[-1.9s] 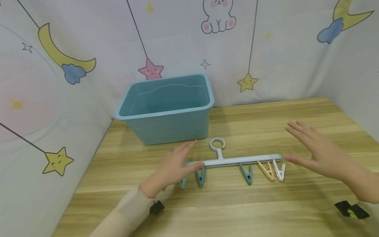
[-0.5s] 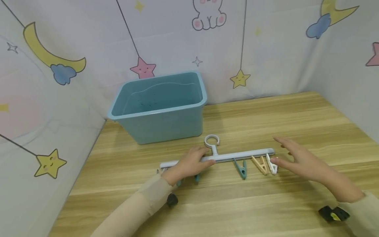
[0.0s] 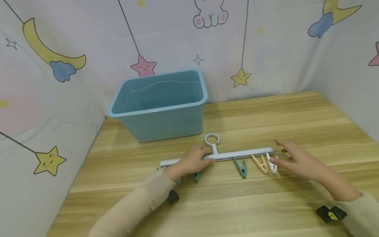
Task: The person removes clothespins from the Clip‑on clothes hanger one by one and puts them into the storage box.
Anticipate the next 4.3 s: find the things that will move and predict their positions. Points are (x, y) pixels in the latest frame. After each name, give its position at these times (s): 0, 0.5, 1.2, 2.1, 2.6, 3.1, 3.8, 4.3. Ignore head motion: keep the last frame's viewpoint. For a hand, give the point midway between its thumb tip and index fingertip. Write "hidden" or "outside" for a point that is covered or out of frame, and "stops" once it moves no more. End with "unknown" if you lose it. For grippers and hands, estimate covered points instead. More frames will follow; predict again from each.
white clip-on clothes hanger: (216, 156) (215, 156) (213, 154) (212, 155) (209, 154) (202, 144) (194, 133) (186, 128)
white clothespin: (272, 165) (272, 165) (271, 158) (270, 160) (271, 160) (274, 148) (270, 133) (262, 126)
beige clothespin: (261, 165) (261, 165) (256, 159) (253, 163) (253, 163) (250, 152) (246, 137) (237, 128)
dark teal clothespin: (241, 168) (241, 168) (240, 164) (236, 166) (233, 166) (230, 155) (221, 142) (213, 133)
left hand: (210, 156) (210, 157) (208, 155) (207, 156) (202, 155) (196, 146) (187, 136) (180, 131)
right hand: (268, 148) (268, 149) (267, 148) (263, 154) (264, 157) (266, 147) (261, 133) (253, 125)

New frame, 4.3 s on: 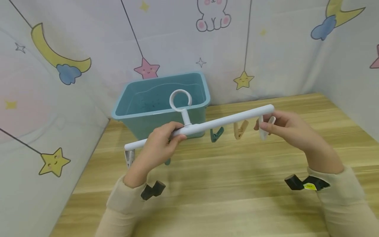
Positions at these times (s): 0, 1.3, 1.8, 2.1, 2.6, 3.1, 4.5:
white clip-on clothes hanger: (189, 130) (185, 130) (185, 130) (184, 130) (185, 129) (187, 130) (176, 126)
white clothespin: (265, 128) (259, 122) (261, 121) (262, 120) (264, 117) (266, 116) (253, 83)
beige clothespin: (240, 130) (233, 125) (234, 124) (234, 123) (233, 121) (235, 121) (228, 114)
dark teal clothespin: (216, 135) (211, 136) (213, 135) (212, 134) (213, 133) (215, 133) (206, 127)
left hand: (183, 133) (179, 135) (181, 135) (181, 135) (182, 134) (184, 134) (173, 130)
right hand: (256, 126) (247, 121) (248, 119) (249, 119) (251, 115) (254, 111) (242, 89)

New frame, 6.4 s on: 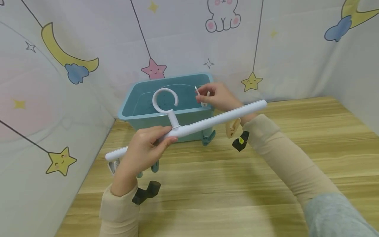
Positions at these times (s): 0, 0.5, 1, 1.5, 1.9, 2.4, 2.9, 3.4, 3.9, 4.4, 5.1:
beige clothespin: (232, 128) (231, 128) (230, 128) (230, 126) (231, 124) (231, 124) (232, 125) (234, 127) (235, 130) (237, 132) (240, 131)
right hand: (193, 98) (192, 100) (196, 98) (217, 94) (229, 104) (235, 115) (233, 120) (229, 127) stops

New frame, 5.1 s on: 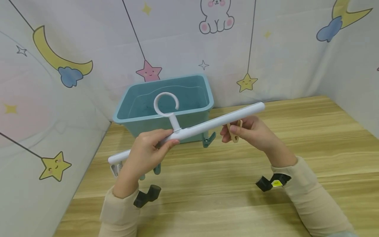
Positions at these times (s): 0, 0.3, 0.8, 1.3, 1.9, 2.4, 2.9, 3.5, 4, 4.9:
white clip-on clothes hanger: (178, 134) (178, 134) (177, 133) (180, 132) (183, 130) (184, 129) (185, 129) (174, 123) (165, 122) (166, 122)
beige clothespin: (235, 132) (233, 131) (234, 128) (238, 124) (237, 120) (236, 117) (237, 116) (235, 107) (225, 94) (201, 93)
dark teal clothespin: (208, 140) (208, 139) (208, 139) (209, 136) (211, 131) (211, 129) (212, 129) (203, 120) (195, 118) (197, 119)
left hand: (175, 140) (175, 139) (175, 138) (177, 137) (180, 136) (181, 135) (182, 135) (172, 130) (165, 127) (164, 128)
right hand: (223, 131) (220, 129) (220, 125) (222, 123) (223, 113) (223, 110) (224, 109) (223, 103) (212, 96) (193, 92)

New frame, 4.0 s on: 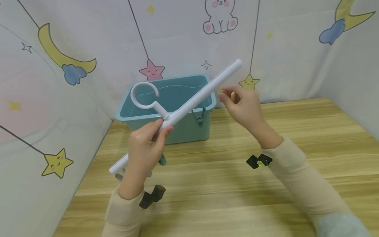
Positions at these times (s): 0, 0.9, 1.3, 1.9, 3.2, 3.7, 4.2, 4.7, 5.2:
white clip-on clothes hanger: (169, 120) (170, 121) (170, 121) (172, 122) (175, 123) (177, 124) (181, 126) (185, 128) (188, 129)
beige clothespin: (229, 94) (204, 92) (206, 96) (208, 98) hidden hidden hidden hidden hidden
dark teal clothespin: (199, 117) (200, 118) (200, 119) (202, 120) (205, 122) (207, 123) (212, 127) (215, 130) (218, 133)
left hand: (168, 126) (168, 126) (168, 127) (170, 126) (173, 127) (175, 128) (178, 132) (182, 134) (185, 136)
right hand: (215, 95) (196, 92) (197, 93) (197, 94) (215, 105) (213, 112) (210, 121) (206, 129) (206, 131)

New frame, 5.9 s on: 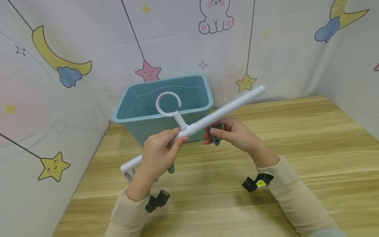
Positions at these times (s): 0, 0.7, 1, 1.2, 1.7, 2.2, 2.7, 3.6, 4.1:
white clip-on clothes hanger: (185, 130) (186, 130) (184, 130) (185, 129) (185, 129) (185, 129) (185, 129) (173, 124) (167, 121)
dark teal clothespin: (216, 134) (219, 130) (219, 127) (218, 126) (216, 126) (215, 124) (215, 124) (213, 117) (211, 101)
left hand: (183, 137) (183, 136) (182, 136) (182, 135) (182, 134) (182, 135) (183, 137) (171, 128) (166, 127)
right hand: (205, 132) (204, 130) (204, 128) (204, 127) (205, 123) (204, 120) (204, 120) (201, 116) (197, 102)

